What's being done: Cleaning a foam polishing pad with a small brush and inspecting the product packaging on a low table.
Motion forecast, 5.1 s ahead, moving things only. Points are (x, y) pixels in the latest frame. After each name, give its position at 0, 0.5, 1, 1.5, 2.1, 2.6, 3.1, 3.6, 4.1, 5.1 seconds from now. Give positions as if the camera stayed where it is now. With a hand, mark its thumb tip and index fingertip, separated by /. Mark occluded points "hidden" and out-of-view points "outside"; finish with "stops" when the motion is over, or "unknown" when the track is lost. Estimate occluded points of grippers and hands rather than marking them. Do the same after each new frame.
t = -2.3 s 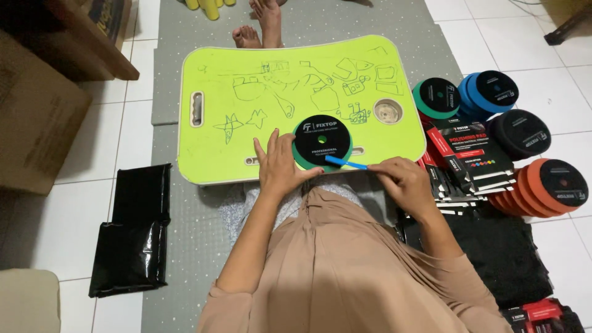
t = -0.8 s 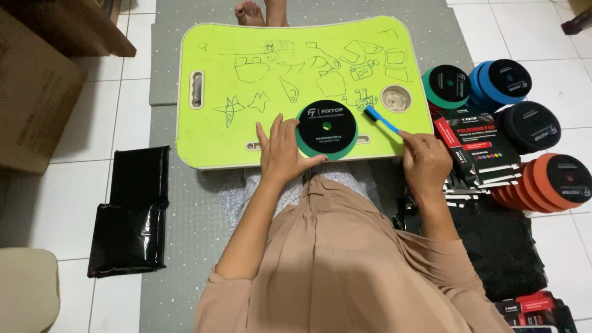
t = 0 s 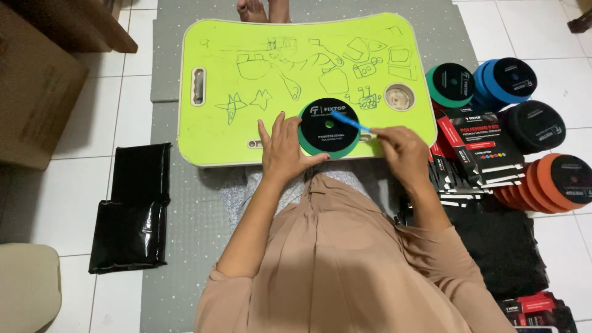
blue toothbrush with black bristles: (359, 127) (366, 110) (360, 97) (357, 92) (355, 127) (375, 125) (395, 125) (368, 142) (335, 150) (372, 100)
left hand: (327, 157)/(301, 122) (327, 158)/(301, 123) (329, 158)/(298, 115) (327, 157)/(295, 114) (327, 158)/(311, 122) (328, 158)/(307, 125) (329, 158)/(308, 126) (331, 159)/(307, 124) (329, 160)/(300, 120) (324, 144)/(296, 120)
right hand: (381, 141)/(374, 134) (384, 127)/(376, 118) (377, 110)/(369, 104) (372, 101)/(364, 96) (376, 141)/(369, 131) (392, 140)/(385, 132) (411, 145)/(406, 135) (387, 155)/(381, 148) (357, 154)/(350, 151) (371, 120)/(371, 109)

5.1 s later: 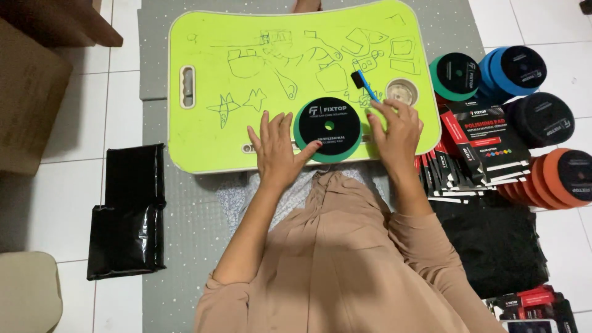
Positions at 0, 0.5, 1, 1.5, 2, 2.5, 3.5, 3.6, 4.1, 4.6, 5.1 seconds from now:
green foam polishing pad with black backing: (328, 129) (319, 87) (322, 91) (320, 90) (319, 98) (319, 98) (318, 97) (315, 91) (321, 97) (321, 99) (325, 101)
blue toothbrush with black bristles: (372, 94) (376, 87) (368, 121) (359, 126) (376, 119) (376, 90) (367, 67) (356, 85) (352, 65) (350, 58) (361, 91)
left hand: (321, 144)/(291, 117) (303, 112)/(297, 107) (319, 120)/(297, 92) (309, 113)/(297, 90) (309, 117)/(297, 96) (302, 114)/(297, 97) (320, 118)/(296, 102) (327, 117)/(283, 80) (332, 126)/(278, 80) (330, 126)/(283, 84) (314, 113)/(300, 106)
right hand: (371, 116)/(371, 103) (384, 100)/(397, 79) (384, 124)/(377, 119) (377, 131)/(368, 120) (390, 124)/(386, 118) (392, 100)/(387, 90) (382, 77)/(381, 66) (374, 91)/(368, 81) (369, 72)/(365, 62) (367, 64)/(363, 54) (378, 99)/(374, 88)

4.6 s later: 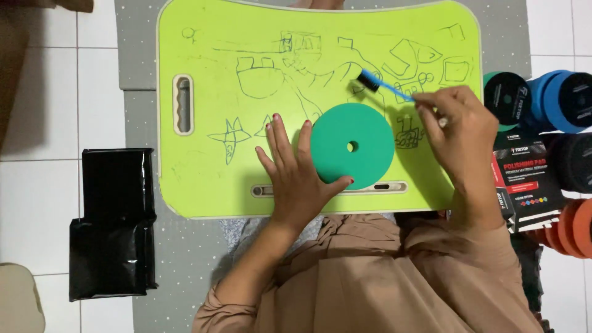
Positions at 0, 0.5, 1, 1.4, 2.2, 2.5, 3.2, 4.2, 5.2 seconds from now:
green foam polishing pad with black backing: (352, 146) (356, 152) (359, 155) (369, 154) (365, 147) (362, 144) (365, 144) (364, 143) (357, 140)
blue toothbrush with black bristles: (400, 93) (403, 136) (376, 148) (421, 131) (397, 165) (418, 143) (429, 150) (424, 184) (413, 166)
left hand: (356, 175)/(305, 124) (341, 167)/(323, 152) (318, 183)/(328, 167) (334, 183)/(338, 154) (363, 195)/(342, 159) (367, 188)/(343, 154) (369, 187)/(343, 154) (355, 174)/(344, 148) (356, 179)/(339, 153)
right hand: (420, 108)/(419, 94) (423, 152)/(421, 138) (400, 158)/(393, 150) (428, 155)/(431, 140) (414, 174)/(411, 166) (435, 159)/(434, 151) (447, 169)/(444, 159) (442, 198)/(440, 188) (432, 179)/(429, 166)

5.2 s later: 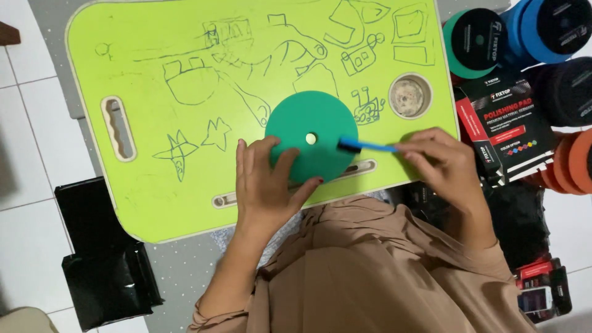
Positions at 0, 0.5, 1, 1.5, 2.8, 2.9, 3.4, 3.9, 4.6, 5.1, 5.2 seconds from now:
green foam polishing pad with black backing: (311, 138) (311, 146) (312, 152) (314, 151) (312, 151) (313, 149) (314, 148) (314, 148) (324, 156) stops
blue toothbrush with black bristles: (383, 148) (392, 114) (376, 101) (339, 136) (375, 128) (359, 167) (371, 166) (390, 151) (370, 149) (344, 161) (336, 148)
left hand: (319, 179)/(296, 156) (319, 178)/(290, 154) (321, 179)/(263, 143) (325, 180)/(261, 147) (320, 179)/(280, 145) (321, 180)/(281, 143) (321, 180)/(281, 143) (315, 179)/(283, 139) (312, 183)/(289, 146) (315, 184)/(279, 143) (316, 183)/(279, 144)
right hand: (405, 158)/(399, 145) (417, 133)/(413, 117) (401, 120)/(399, 105) (373, 135)/(363, 131) (400, 144)/(395, 130) (388, 175)/(379, 164) (400, 175)/(390, 162) (413, 157)/(406, 145) (398, 154)/(389, 143) (377, 166)/(363, 156) (369, 153)/(354, 143)

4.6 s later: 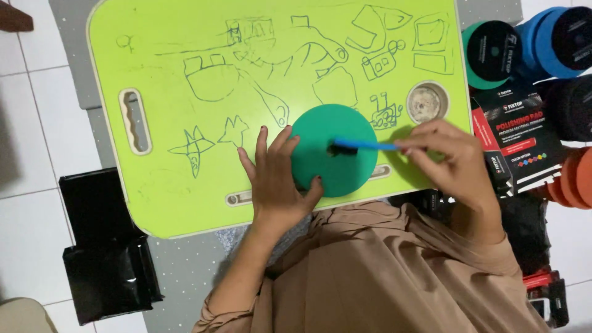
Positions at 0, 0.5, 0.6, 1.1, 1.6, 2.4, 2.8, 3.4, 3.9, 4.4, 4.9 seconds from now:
green foam polishing pad with black backing: (333, 151) (332, 153) (332, 154) (334, 155) (331, 150) (341, 158) (337, 143) (331, 135) stops
blue toothbrush with black bristles: (379, 146) (353, 157) (346, 144) (345, 105) (419, 98) (397, 100) (396, 104) (362, 163) (378, 151) (394, 124) (418, 113)
left hand: (320, 178)/(299, 139) (322, 179)/(289, 136) (323, 179)/(289, 137) (320, 180)/(289, 138) (330, 175)/(298, 145) (295, 184)/(309, 166) (323, 186)/(316, 164) (339, 183)/(313, 152) (345, 193)/(313, 153) stops
right hand: (407, 152)/(399, 141) (386, 163)/(373, 153) (378, 150)/(364, 139) (377, 113)/(369, 112) (443, 122)/(444, 108) (419, 121)/(415, 111) (419, 123)/(414, 116) (391, 165)/(383, 162) (402, 157)/(396, 153) (417, 137)/(412, 130) (434, 127)/(431, 120)

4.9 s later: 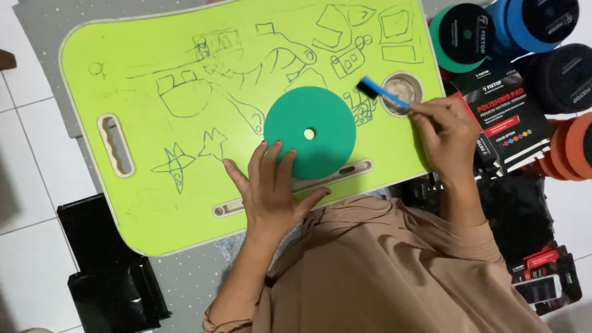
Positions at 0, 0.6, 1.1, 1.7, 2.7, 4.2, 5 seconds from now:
green foam polishing pad with black backing: (309, 133) (312, 135) (312, 136) (310, 135) (305, 140) (305, 149) (311, 140)
blue toothbrush with black bristles: (398, 101) (383, 128) (364, 151) (358, 115) (379, 134) (348, 82) (381, 118)
left hand: (329, 187)/(295, 154) (330, 191)/(291, 153) (344, 174)/(292, 157) (322, 177)/(287, 143) (312, 175)/(282, 147) (306, 170)/(254, 143) (309, 173)/(301, 164)
right hand: (415, 113)/(411, 107) (408, 137)/(405, 127) (391, 157)/(384, 148) (386, 123)/(378, 115) (408, 142)/(402, 134) (375, 100)/(362, 96) (430, 145)/(429, 132)

